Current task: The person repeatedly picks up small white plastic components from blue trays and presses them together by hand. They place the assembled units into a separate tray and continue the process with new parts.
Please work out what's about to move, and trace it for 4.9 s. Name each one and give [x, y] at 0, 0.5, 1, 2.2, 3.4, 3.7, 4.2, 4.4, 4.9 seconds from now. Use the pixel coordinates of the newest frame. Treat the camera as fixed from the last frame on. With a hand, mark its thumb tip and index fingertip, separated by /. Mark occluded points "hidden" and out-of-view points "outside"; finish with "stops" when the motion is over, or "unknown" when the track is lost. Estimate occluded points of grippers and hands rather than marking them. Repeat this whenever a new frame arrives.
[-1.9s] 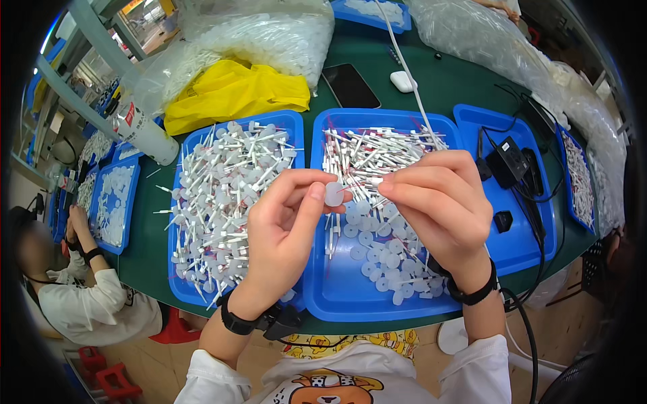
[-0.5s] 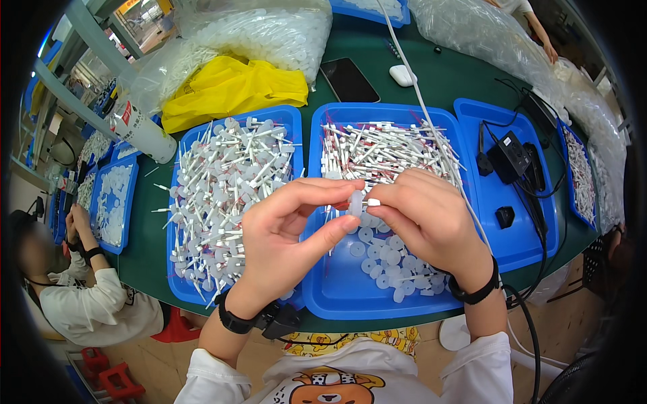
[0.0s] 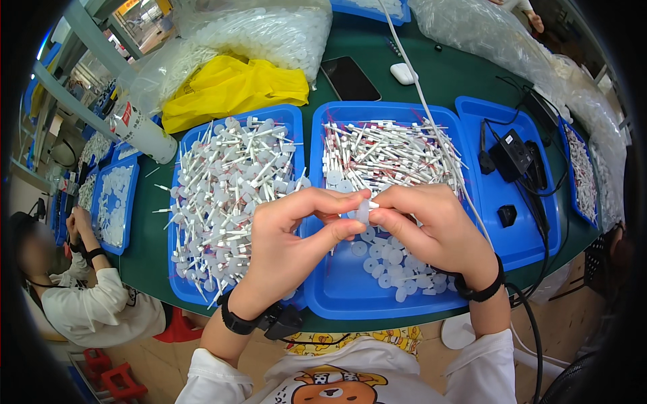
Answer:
translucent white plastic disc: [363, 211] [237, 168] hidden hidden hidden hidden hidden hidden hidden
white pin with red wire: [374, 206] [253, 170] hidden hidden hidden hidden hidden hidden hidden
translucent white plastic disc: hidden hidden hidden [348, 202] [305, 180] [299, 174] [321, 184] [321, 183] [328, 188]
white pin with red wire: hidden hidden hidden hidden hidden [343, 241] [354, 184] [348, 189] [349, 197]
left hand: [355, 230]/[356, 202] [263, 169]/[231, 153] [343, 234]/[342, 217] [346, 205]/[345, 184] [306, 178]/[308, 166] [286, 174]/[300, 159] [313, 187]/[324, 168] [315, 185]/[325, 166] [321, 192]/[333, 172]
right hand: [374, 219]/[373, 217] [388, 181]/[384, 152] [385, 204]/[385, 198] [360, 219]/[365, 197] [350, 269]/[338, 266] [348, 249]/[338, 238] [373, 209]/[356, 184] [373, 212]/[351, 188] [370, 217]/[349, 195]

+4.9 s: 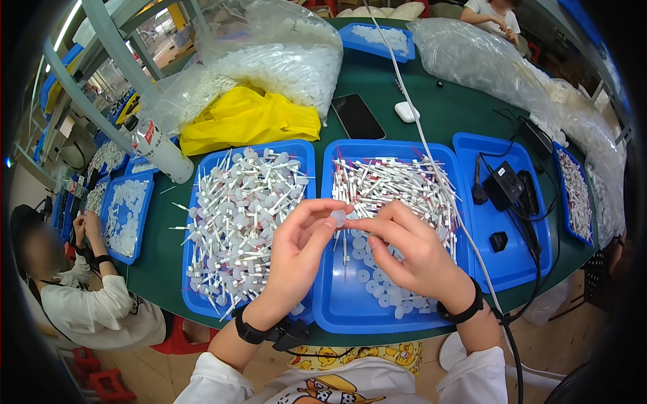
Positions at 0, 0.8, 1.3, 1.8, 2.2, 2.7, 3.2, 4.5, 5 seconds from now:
translucent white plastic disc: [338, 218] [348, 223] [357, 231] [361, 238] [364, 244] [350, 224] hidden hidden hidden
white pin with red wire: [356, 226] [365, 226] [371, 226] [371, 240] [373, 248] [368, 226] hidden hidden hidden
left hand: [332, 221]/[342, 204] [347, 231]/[352, 211] [357, 249]/[357, 218] [359, 257]/[361, 231] [363, 259]/[363, 236] [354, 238]/[349, 212] [264, 208]/[234, 186] [330, 222]/[343, 214] [352, 237]/[354, 224]
right hand: [373, 244]/[356, 225] [375, 246]/[359, 226] [374, 240]/[378, 222] [371, 244]/[376, 241] [373, 244]/[373, 253] [387, 224]/[375, 218] [388, 221]/[383, 212] [359, 250]/[353, 242] [371, 240]/[361, 234]

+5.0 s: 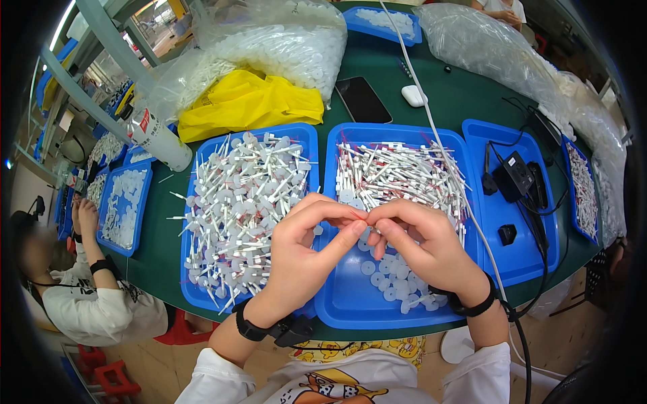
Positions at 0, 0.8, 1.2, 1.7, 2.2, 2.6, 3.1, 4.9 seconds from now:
white pin with red wire: [375, 228] [378, 229] [399, 199] [397, 199] [398, 213] [388, 222] hidden [381, 237]
translucent white plastic disc: hidden hidden hidden hidden [340, 196] [349, 206] [349, 207] [371, 238]
left hand: [358, 227]/[360, 213] [352, 222]/[351, 215] [373, 253]/[363, 231] [361, 280]/[376, 262] [342, 208]/[342, 188] [345, 210]/[353, 195] [346, 212]/[351, 197] [370, 254]/[367, 233]
right hand: [378, 231]/[367, 225] [375, 241]/[364, 230] [392, 212]/[385, 193] [394, 212]/[386, 189] [399, 223]/[389, 205] [387, 231]/[377, 213] [388, 236]/[367, 210] [383, 245]/[383, 249]

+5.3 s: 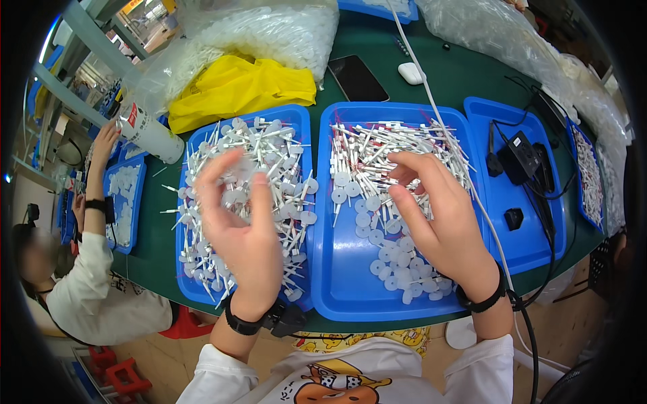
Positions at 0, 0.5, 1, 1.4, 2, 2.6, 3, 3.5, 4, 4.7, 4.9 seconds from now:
translucent white plastic disc: hidden hidden hidden [362, 207] [335, 188] [344, 195] [358, 205] [360, 216] [359, 210] hidden hidden
white pin with red wire: hidden hidden hidden [394, 181] [376, 193] [366, 205] [372, 206] [372, 220] [389, 211] hidden hidden
left hand: [270, 179]/[244, 152] [359, 246]/[370, 225] [345, 234]/[359, 222] [355, 221]/[365, 194] [338, 197]/[337, 174] [338, 199]/[347, 175] [354, 220]/[355, 187] [359, 239]/[356, 205] [360, 227]/[352, 201] [353, 242]/[365, 214] [358, 249]/[372, 224]
right hand: [390, 194]/[394, 170] [406, 214]/[397, 205] [408, 211]/[398, 201] [402, 195]/[388, 171] [398, 216]/[376, 189] [394, 225]/[365, 201] [388, 222]/[374, 197] [378, 227]/[377, 216] [374, 218]/[370, 193] [402, 202]/[395, 188] [409, 207]/[401, 193]

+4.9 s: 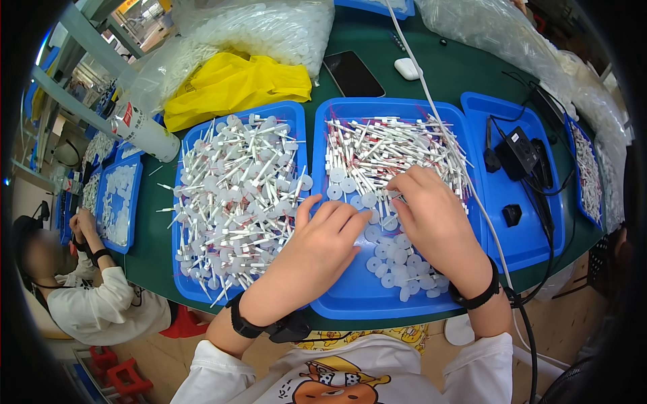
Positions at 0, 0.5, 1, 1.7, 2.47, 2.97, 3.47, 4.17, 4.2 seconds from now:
translucent white plastic disc: hidden hidden [350, 197] [339, 192] [357, 201] [356, 206] [354, 208] [359, 215] [359, 213]
white pin with red wire: hidden hidden [395, 172] [361, 201] [371, 206] [373, 204] [369, 208] [371, 215] [370, 213]
left hand: [354, 246]/[369, 220] [350, 244]/[360, 233] [351, 212]/[346, 176] [334, 200]/[339, 176] [356, 219]/[355, 188] [357, 223]/[353, 190] [355, 227]/[349, 203] stops
right hand: [407, 203]/[398, 189] [422, 204]/[412, 187] [400, 189]/[398, 175] [381, 213]/[363, 197] [374, 218]/[371, 202] [377, 218]/[382, 203] [373, 218]/[383, 212] [374, 226]/[372, 215] [374, 222]/[372, 209]

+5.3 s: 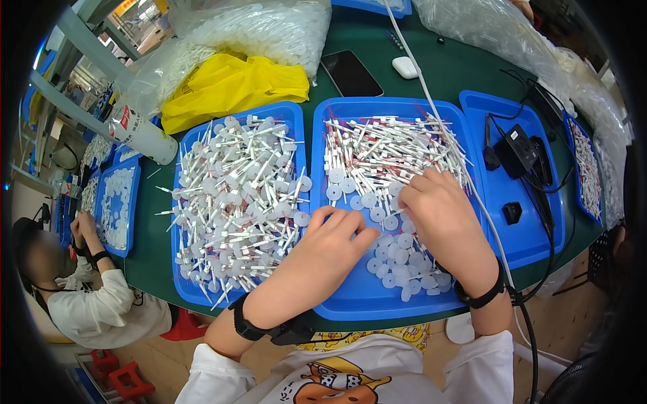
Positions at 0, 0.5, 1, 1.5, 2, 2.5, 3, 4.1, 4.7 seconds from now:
translucent white plastic disc: hidden [370, 224] [359, 213] [358, 216] [357, 215] [354, 215] [355, 225] [356, 225] hidden
white pin with red wire: hidden hidden [446, 179] [422, 201] [400, 220] [382, 216] [378, 224] [372, 223] hidden
left hand: [352, 253]/[372, 236] [368, 239]/[376, 212] [365, 235]/[360, 197] [367, 236]/[360, 198] [366, 240]/[358, 198] [363, 238]/[350, 201] [363, 248]/[358, 210] [366, 242]/[358, 212] [337, 221]/[339, 198]
right hand: [417, 211]/[409, 204] [416, 199]/[408, 191] [421, 189]/[443, 164] [405, 211]/[418, 187] [385, 228]/[397, 212] [385, 225]/[382, 210] [381, 237]/[387, 231] [377, 235]/[381, 225] [399, 199]/[397, 187]

